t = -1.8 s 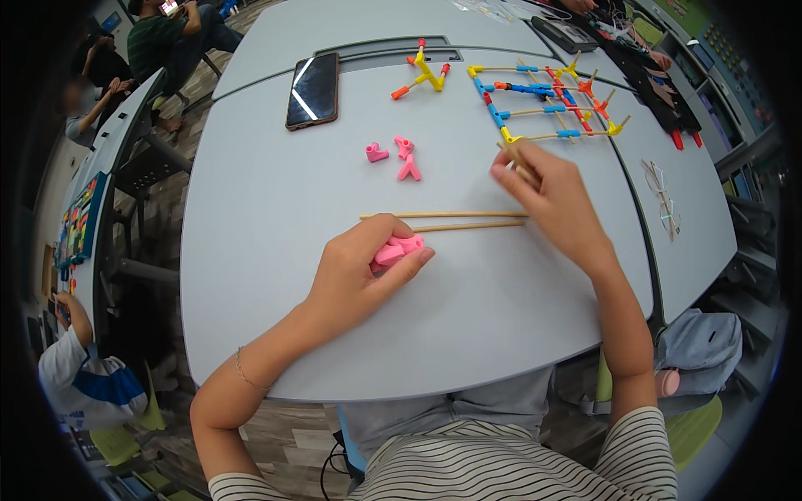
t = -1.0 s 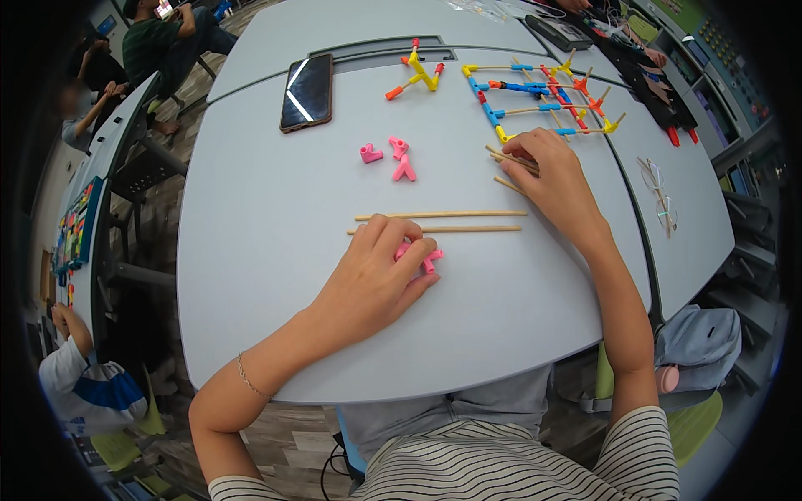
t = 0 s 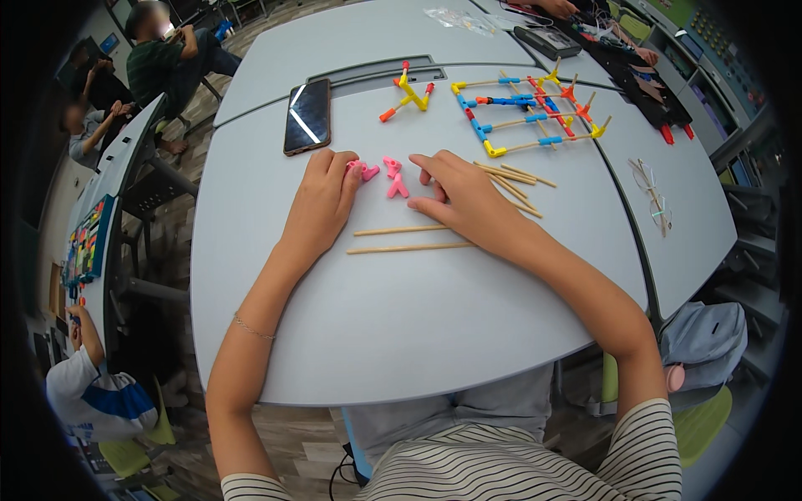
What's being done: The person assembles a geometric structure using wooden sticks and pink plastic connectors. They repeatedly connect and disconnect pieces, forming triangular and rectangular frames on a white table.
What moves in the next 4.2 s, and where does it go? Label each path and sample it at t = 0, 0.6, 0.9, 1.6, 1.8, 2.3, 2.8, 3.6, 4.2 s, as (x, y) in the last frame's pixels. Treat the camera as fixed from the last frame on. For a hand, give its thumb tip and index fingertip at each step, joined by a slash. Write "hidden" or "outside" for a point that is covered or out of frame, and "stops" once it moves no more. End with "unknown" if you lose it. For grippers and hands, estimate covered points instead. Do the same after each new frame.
long wooden stick: (429, 228) (429, 228) (429, 228) (429, 228) (429, 228) (429, 228) (437, 280) (413, 287) (390, 290)
long wooden stick: (429, 247) (429, 247) (429, 247) (429, 247) (429, 247) (429, 247) (433, 286) (411, 318) (408, 357)
multicolored stick frame: (528, 114) (528, 114) (525, 111) (540, 100) (540, 102) (534, 103) stops
bunch of pink connectors: (358, 168) (347, 173) (340, 177) (325, 178) (326, 176) (303, 180) stops
bunch of short wooden sticks: (511, 183) (511, 183) (511, 183) (511, 183) (511, 183) (490, 176) (460, 200) stops
left hand: (358, 171)/(354, 160) (359, 181)/(354, 171) (350, 179)/(343, 173) (338, 179)/(331, 174) (337, 178)/(330, 173) (385, 225)/(385, 200) (414, 292)/(417, 280) (310, 164)/(320, 160) (292, 161)/(300, 157)
right hand: (416, 203)/(415, 172) (476, 171)/(476, 152) (533, 149)/(532, 138) (544, 134)/(548, 130) (537, 138)/(542, 125) (480, 189)/(478, 170) (457, 217)/(447, 199) (514, 136)/(503, 138) (451, 345)/(408, 287)

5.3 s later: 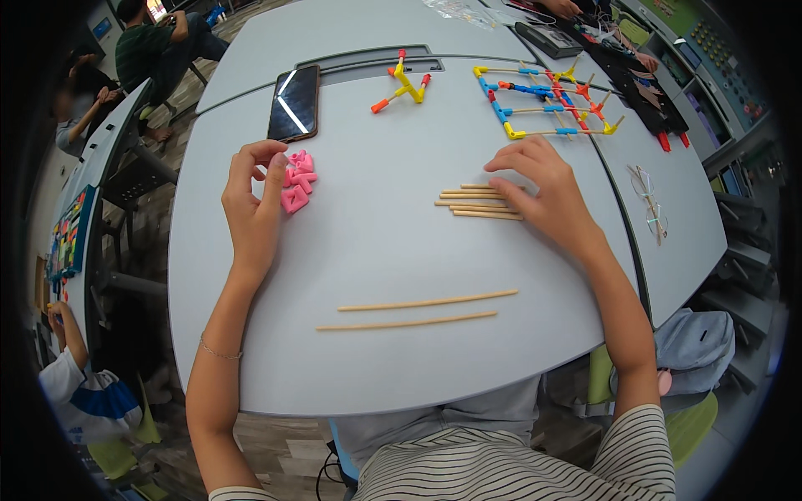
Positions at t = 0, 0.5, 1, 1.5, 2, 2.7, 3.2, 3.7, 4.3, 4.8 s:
pink three-way connector: hidden hidden (286, 177) (361, 199) (388, 227) (396, 238) (399, 242) (395, 243) (400, 241) (405, 240)
short wooden stick: (482, 187) (497, 180) (449, 195) (452, 200) (443, 211) (413, 196) (383, 213) (376, 224) (367, 231) (398, 211)
left hand: (279, 156)/(281, 152) (297, 164)/(298, 156) (305, 184)/(290, 178) (369, 214)/(359, 198) (385, 234)/(385, 221) (386, 243)/(384, 210) (411, 249)/(402, 229) (412, 248)/(395, 235) (407, 248)/(394, 231) (383, 245)/(379, 215)
right hand: (496, 189)/(495, 176) (511, 184)/(513, 176) (475, 208)/(461, 193) (477, 210)/(453, 190) (460, 221)/(450, 201) (419, 184)/(416, 187) (387, 216)/(390, 209) (388, 227)/(389, 222) (389, 237)/(378, 228) (406, 228)/(404, 217)

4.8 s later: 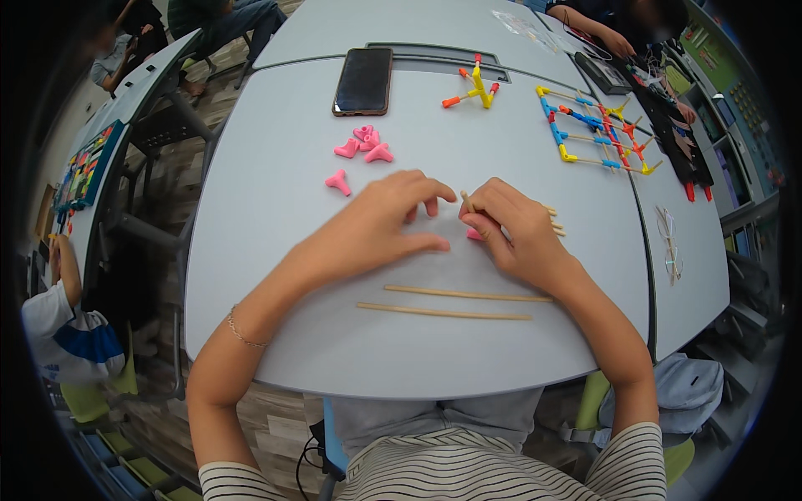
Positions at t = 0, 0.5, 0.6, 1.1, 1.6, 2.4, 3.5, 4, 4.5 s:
pink three-way connector: (338, 183) (339, 180) (337, 178) (383, 194) (418, 192) (432, 223) (438, 243) (446, 257) (413, 235)
short wooden stick: hidden hidden (521, 201) (527, 197) (526, 185) (499, 236) (478, 246) (483, 255) (463, 247)
left hand: (439, 236)/(440, 206) (342, 187)/(321, 173) (340, 187)/(316, 178) (380, 203)/(380, 189) (409, 203)/(411, 188) (408, 233)/(412, 223) (436, 258)/(437, 241) (453, 282)/(446, 259) (417, 258)/(413, 240)
right hand: (465, 224)/(465, 213) (504, 208)/(507, 198) (521, 200)/(524, 194) (539, 199)/(544, 196) (538, 188)/(546, 185) (515, 242)/(518, 231) (486, 247)/(491, 244) (480, 253)/(486, 254) (485, 228)/(486, 217)

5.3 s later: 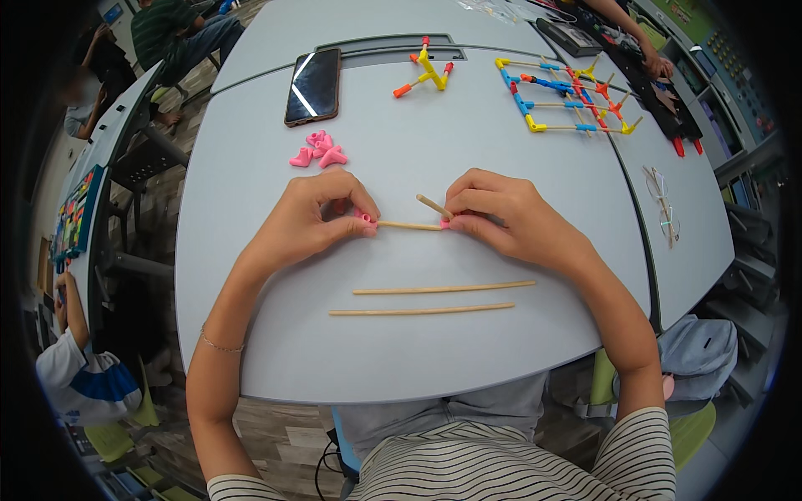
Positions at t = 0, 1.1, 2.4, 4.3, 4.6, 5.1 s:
pink three-way connector: (446, 223) (452, 218) (453, 212) hidden (483, 220) (481, 221)
pink three-way connector: (366, 220) (376, 225) (380, 214) (412, 232) stops
short wooden stick: (432, 205) (437, 198) (439, 183) hidden hidden hidden
short wooden stick: (410, 225) (417, 223) (418, 215) (449, 232) (443, 228) (442, 230)
left hand: (372, 233)/(366, 225) (382, 241)/(374, 228) (372, 220)/(370, 208) (408, 242)/(401, 230) stops
right hand: (457, 225)/(456, 217) (460, 223)/(459, 215) (460, 213)/(463, 208) (466, 206)/(466, 198) (450, 214)/(450, 210) (457, 216)/(451, 214)

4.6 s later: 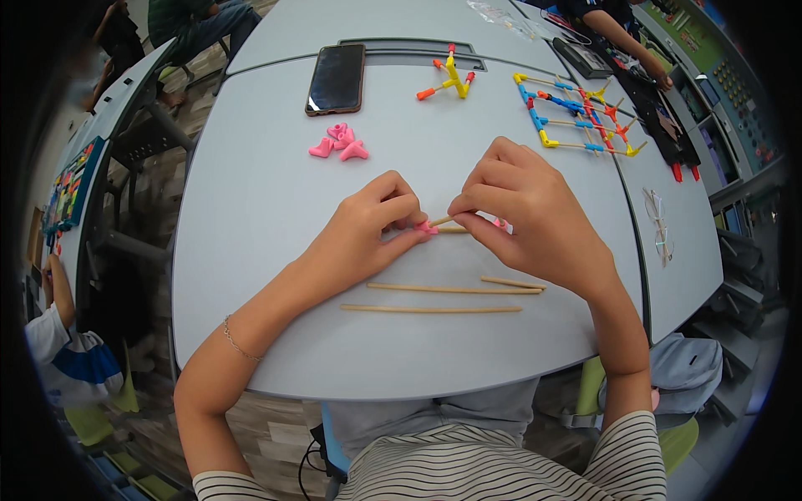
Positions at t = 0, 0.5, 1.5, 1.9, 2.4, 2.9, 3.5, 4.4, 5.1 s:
pink three-way connector: (355, 152) (355, 152) (356, 149) (367, 160) (409, 147) (417, 146) (506, 164) (469, 189) (475, 195)
short wooden stick: (446, 219) (447, 220) (459, 214) (457, 213) (462, 210) (459, 211) (448, 209) hidden hidden
left hand: (426, 235)/(416, 226) (420, 236)/(416, 227) (423, 240)/(414, 228) (421, 239)/(409, 228) (422, 237)/(411, 227) (420, 240)/(411, 226) (471, 216)/(476, 194) (460, 205)/(471, 199) (461, 204)/(471, 197)
right hand: (470, 218)/(471, 213) (474, 220)/(471, 217) (372, 155)/(372, 138) (384, 156)/(369, 152) (416, 150)/(394, 142) (418, 155)/(415, 138) (509, 170)/(484, 142) (477, 206)/(467, 181) (480, 204)/(478, 181)

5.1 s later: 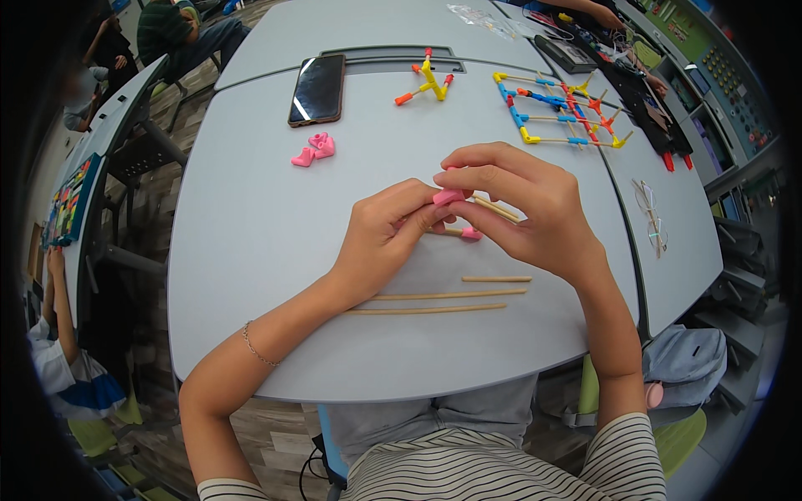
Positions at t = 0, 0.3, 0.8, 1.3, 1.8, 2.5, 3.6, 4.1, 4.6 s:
left hand: (441, 206)/(453, 199) (441, 206)/(450, 204) (445, 210)/(450, 212) (448, 210)/(452, 213) (443, 201)/(448, 217) (445, 211)/(447, 207) (438, 206)/(436, 224) (434, 212)/(439, 217) (422, 208)/(432, 212)
right hand: (458, 204)/(453, 181) (461, 205)/(458, 186) (457, 205)/(458, 190) (455, 207)/(456, 192) (457, 201)/(458, 187) (456, 204)/(453, 192) (455, 198)/(446, 188) (444, 205)/(438, 194) (448, 204)/(438, 184)

